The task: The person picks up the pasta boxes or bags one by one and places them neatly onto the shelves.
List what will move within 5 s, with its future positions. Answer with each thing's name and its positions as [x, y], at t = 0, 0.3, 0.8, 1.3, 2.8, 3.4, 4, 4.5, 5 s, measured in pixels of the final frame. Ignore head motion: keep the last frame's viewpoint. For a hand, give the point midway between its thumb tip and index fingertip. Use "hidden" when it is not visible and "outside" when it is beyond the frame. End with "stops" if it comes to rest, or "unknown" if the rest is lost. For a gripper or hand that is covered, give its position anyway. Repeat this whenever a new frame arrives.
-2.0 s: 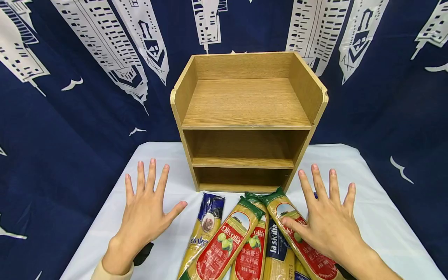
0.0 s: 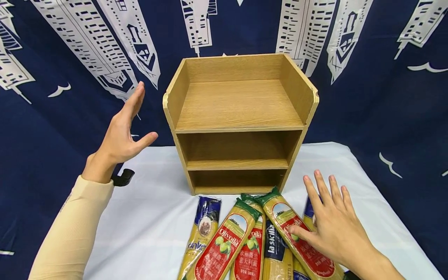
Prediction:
green and red Olivoila spaghetti bag: [298, 239] [298, 239] [298, 239] [298, 239] [300, 239] [301, 241] [300, 243] [299, 247] [306, 247]
left hand: [157, 111] [163, 99] [173, 103] [175, 100] stops
right hand: [302, 203] [307, 206] [310, 208] [311, 213] [311, 237] [312, 249] [314, 249] [312, 252] [319, 254]

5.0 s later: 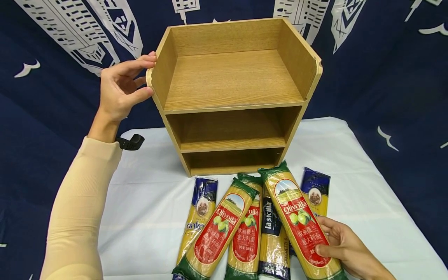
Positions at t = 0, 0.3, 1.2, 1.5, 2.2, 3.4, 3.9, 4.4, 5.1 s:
green and red Olivoila spaghetti bag: [303, 226] [310, 222] [321, 191] [317, 177] [303, 133] [290, 108] [289, 108] [288, 109] [280, 93]
right hand: [316, 233] [321, 228] [337, 206] [336, 188] [319, 141] [305, 113] [317, 118] [310, 139] [303, 119]

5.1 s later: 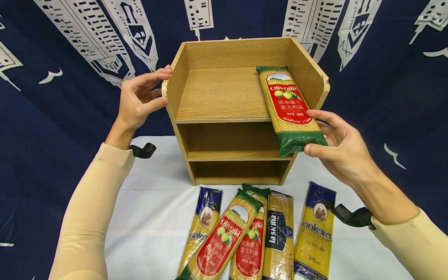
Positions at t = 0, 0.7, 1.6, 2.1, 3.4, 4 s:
green and red Olivoila spaghetti bag: [288, 106] [283, 92] stops
right hand: [310, 131] [305, 116] [312, 120] [326, 143] [247, 246] [223, 249]

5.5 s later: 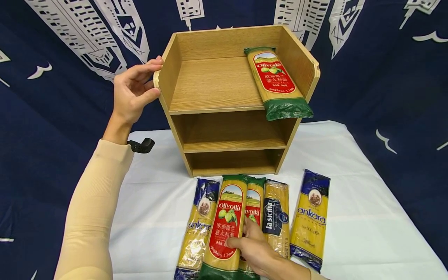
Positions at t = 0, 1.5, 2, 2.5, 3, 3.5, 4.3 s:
green and red Olivoila spaghetti bag: [226, 229] [253, 196] [252, 168] [247, 141] [245, 128] [245, 127] [246, 120]
right hand: [232, 230] [262, 194] [260, 167] [254, 143] [254, 130] [268, 138] [265, 140]

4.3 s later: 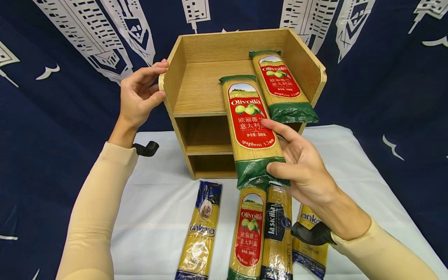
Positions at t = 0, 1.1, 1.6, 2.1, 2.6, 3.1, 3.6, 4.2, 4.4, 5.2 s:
green and red Olivoila spaghetti bag: [251, 124] [242, 93] [243, 93] [244, 94] [244, 92] [242, 86] stops
right hand: [269, 145] [259, 108] [263, 117] [260, 139] [249, 133] [246, 124] [250, 136] [259, 169] [262, 182] [261, 235]

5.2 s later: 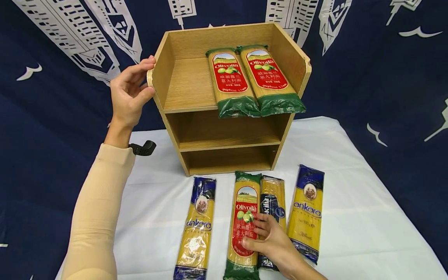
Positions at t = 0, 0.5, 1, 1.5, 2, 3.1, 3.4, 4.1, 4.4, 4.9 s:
green and red Olivoila spaghetti bag: [245, 225] [245, 225] [241, 225] [238, 224] [236, 223] [234, 222] [234, 223] [234, 219] [230, 217] [219, 206]
right hand: [255, 226] [261, 237] [256, 238] [251, 234] [247, 236] [239, 238] [239, 236] [244, 240] [243, 241] [235, 235]

